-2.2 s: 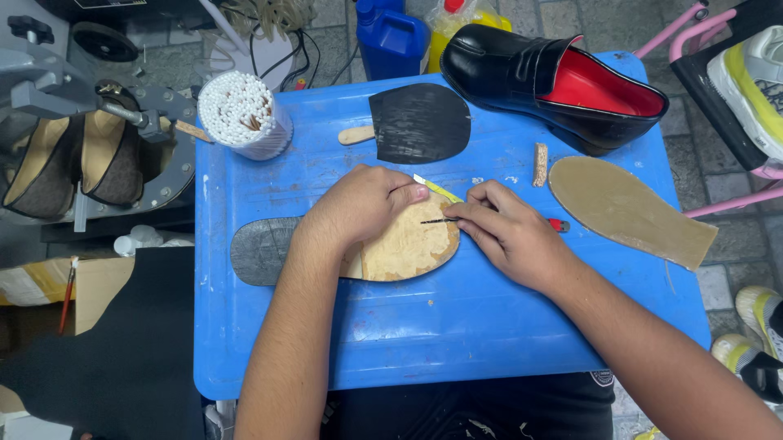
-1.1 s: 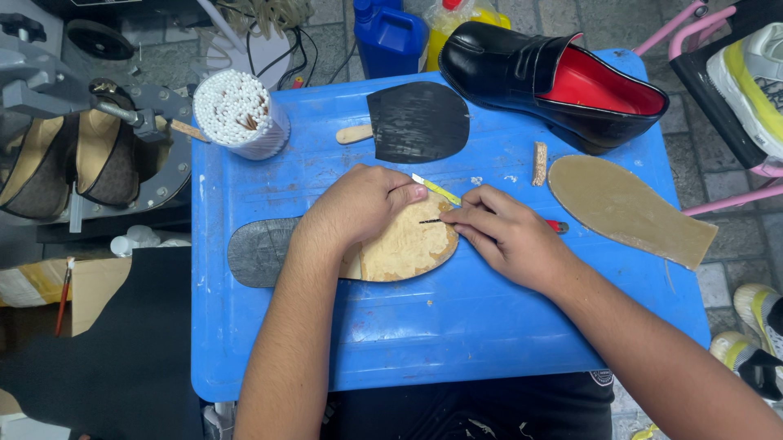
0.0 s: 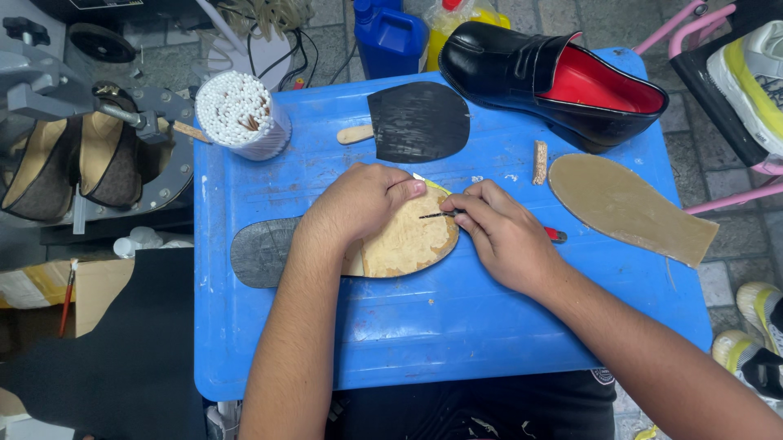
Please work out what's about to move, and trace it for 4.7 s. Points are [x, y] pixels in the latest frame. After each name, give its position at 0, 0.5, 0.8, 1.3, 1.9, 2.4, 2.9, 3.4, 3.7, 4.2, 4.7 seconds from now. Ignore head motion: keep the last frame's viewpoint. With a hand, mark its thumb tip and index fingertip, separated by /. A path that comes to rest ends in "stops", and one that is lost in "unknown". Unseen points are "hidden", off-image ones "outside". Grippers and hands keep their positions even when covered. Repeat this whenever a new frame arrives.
black loafer with tan stripped sole: [349, 240] [352, 245] [348, 246] [350, 242] [345, 243] [344, 250] [338, 248] [344, 257] [345, 260] [346, 260] [343, 244]
red and black utility knife: [505, 224] [535, 208] [532, 211] [526, 218] [526, 218] [526, 218] [526, 218] [526, 218] [522, 220] [522, 220] [513, 233]
left hand: [426, 186]/[417, 192] [432, 201]/[436, 189] [445, 224]/[438, 214] [456, 225]/[449, 198] [448, 222]/[449, 205] [439, 219]/[445, 213] [445, 219]/[443, 201] [451, 187]/[444, 183] [452, 189]/[442, 183] [429, 194]/[403, 211] [437, 195]/[419, 206]
right hand: [458, 220]/[445, 206] [490, 196]/[488, 182] [484, 212]/[472, 180] [462, 246]/[449, 198] [453, 252]/[453, 200] [449, 249]/[450, 199] [447, 245]/[455, 208] [448, 248]/[457, 193] [466, 232]/[464, 213] [489, 229]/[482, 207] [480, 241]/[468, 224]

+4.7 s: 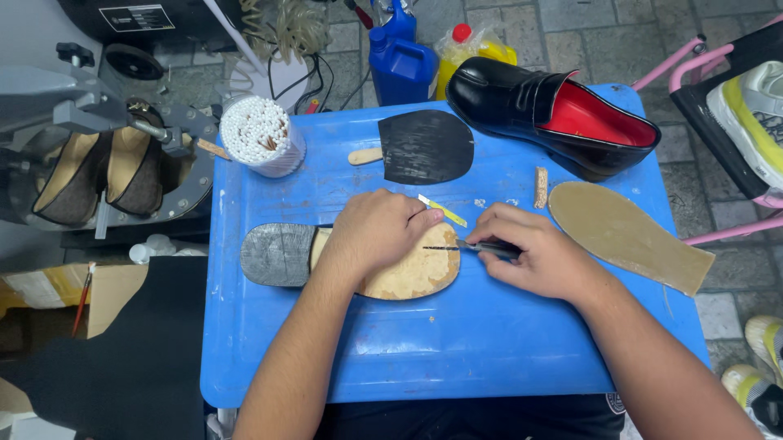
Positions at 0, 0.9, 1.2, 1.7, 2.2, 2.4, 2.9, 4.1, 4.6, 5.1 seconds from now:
red and black utility knife: [515, 253] [499, 253] [498, 253] [503, 253] [503, 255] [502, 256] [503, 249] [508, 243] stops
right hand: [482, 260]/[471, 242] [463, 266]/[446, 252] [461, 266]/[444, 252] [464, 256]/[449, 239] [467, 262]/[454, 243] [462, 262]/[448, 242] [464, 261]/[448, 246] [464, 257]/[456, 239] [465, 258]/[450, 245] [470, 248]/[457, 235]

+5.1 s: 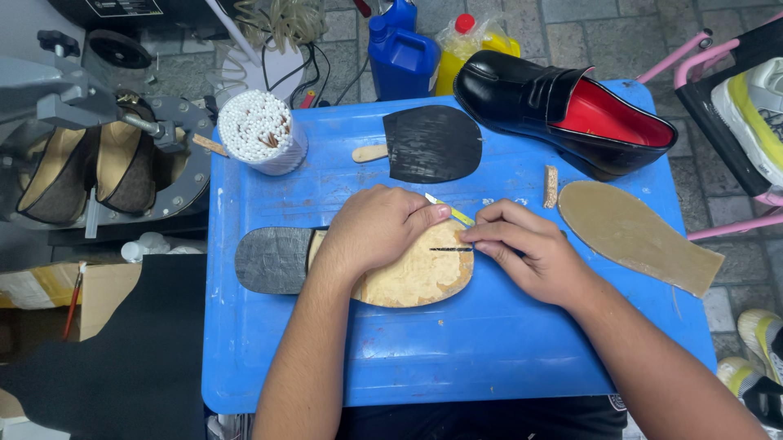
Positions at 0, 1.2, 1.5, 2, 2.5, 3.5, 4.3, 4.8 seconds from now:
red and black utility knife: [519, 244] [517, 244] [517, 247] [518, 246] [516, 243] [517, 246] [515, 244] [528, 231]
left hand: [450, 211]/[435, 221] [450, 205]/[434, 218] [450, 205]/[433, 216] [451, 206]/[432, 220] [448, 197]/[424, 216] stops
right hand: [479, 248]/[466, 236] [475, 251]/[462, 239] [476, 253]/[467, 236] [474, 256]/[459, 242] [472, 244]/[461, 229] [473, 246]/[458, 229] [471, 239]/[463, 227] [490, 217]/[486, 203]

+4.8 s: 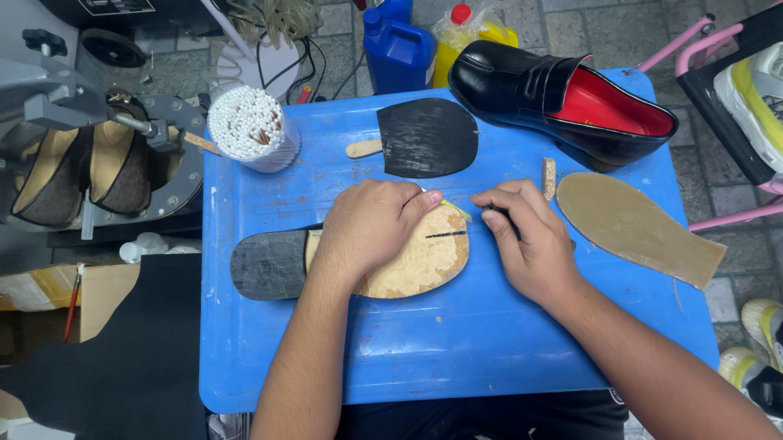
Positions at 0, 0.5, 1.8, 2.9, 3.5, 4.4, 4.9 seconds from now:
black loafer with tan stripped sole: [350, 257] [355, 256] [350, 277] stops
red and black utility knife: [524, 226] [533, 223] [521, 240] [513, 243] [517, 250] stops
left hand: [442, 195]/[421, 212] [450, 232]/[449, 223] [443, 277]/[443, 230] [435, 297]/[444, 253] stops
right hand: [485, 212]/[481, 199] [488, 215]/[487, 198] [477, 245]/[471, 235] [468, 267]/[467, 256] [470, 272]/[469, 261] [467, 271]/[468, 260] [467, 268]/[477, 267]

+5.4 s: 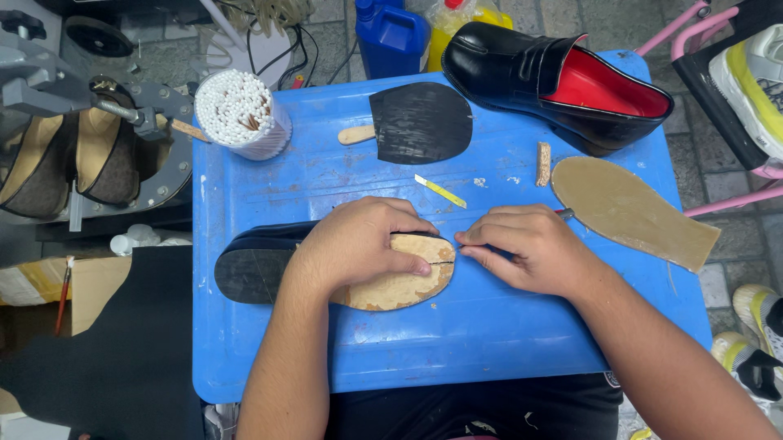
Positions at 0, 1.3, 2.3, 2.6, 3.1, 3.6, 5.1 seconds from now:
black loafer with tan stripped sole: [335, 266] [335, 267] [332, 253] stops
red and black utility knife: [516, 232] [509, 238] [505, 246] [501, 241] stops
left hand: [428, 276]/[434, 239] [426, 283]/[434, 240] [429, 212]/[425, 210] [420, 204]/[414, 211] [422, 203]/[416, 208] [421, 205]/[417, 208] [421, 206]/[412, 215]
right hand: [467, 255]/[469, 245] [458, 266]/[462, 253] [465, 259]/[466, 244] [462, 250]/[452, 232] [457, 247]/[446, 231] [459, 245]/[448, 228] [452, 248]/[446, 235]

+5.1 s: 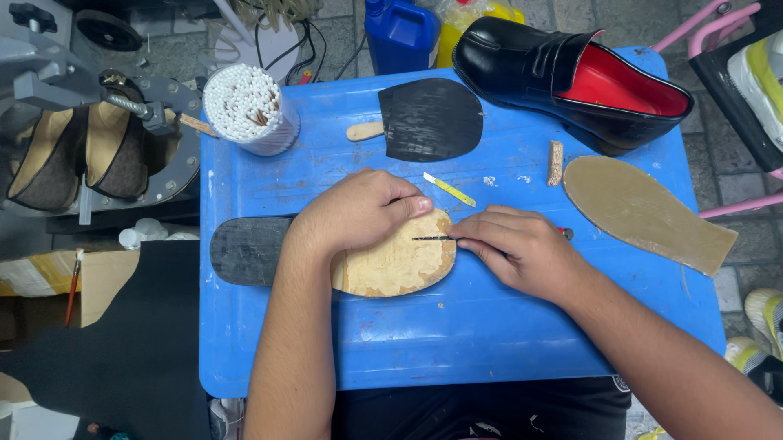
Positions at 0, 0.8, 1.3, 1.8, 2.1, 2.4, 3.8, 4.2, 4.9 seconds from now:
black loafer with tan stripped sole: [334, 251] [335, 251] [335, 257] [353, 250] [356, 251] [357, 248] [357, 243] [360, 247] [363, 248]
red and black utility knife: [511, 238] [509, 239] [531, 226] [542, 228] stops
left hand: [430, 205]/[421, 213] [429, 206]/[426, 210] [428, 213]/[430, 210] [457, 221]/[459, 203] [461, 256]/[461, 240] [467, 257]/[462, 245] [451, 263]/[456, 215] [420, 294]/[420, 183] [450, 265]/[429, 178]
right hand: [461, 247]/[455, 234] [467, 238]/[453, 224] [482, 229]/[478, 215] [461, 273]/[435, 219] [463, 279]/[439, 220] [453, 276]/[437, 232] [461, 258]/[442, 207] [481, 239]/[461, 192] [514, 233]/[511, 215]

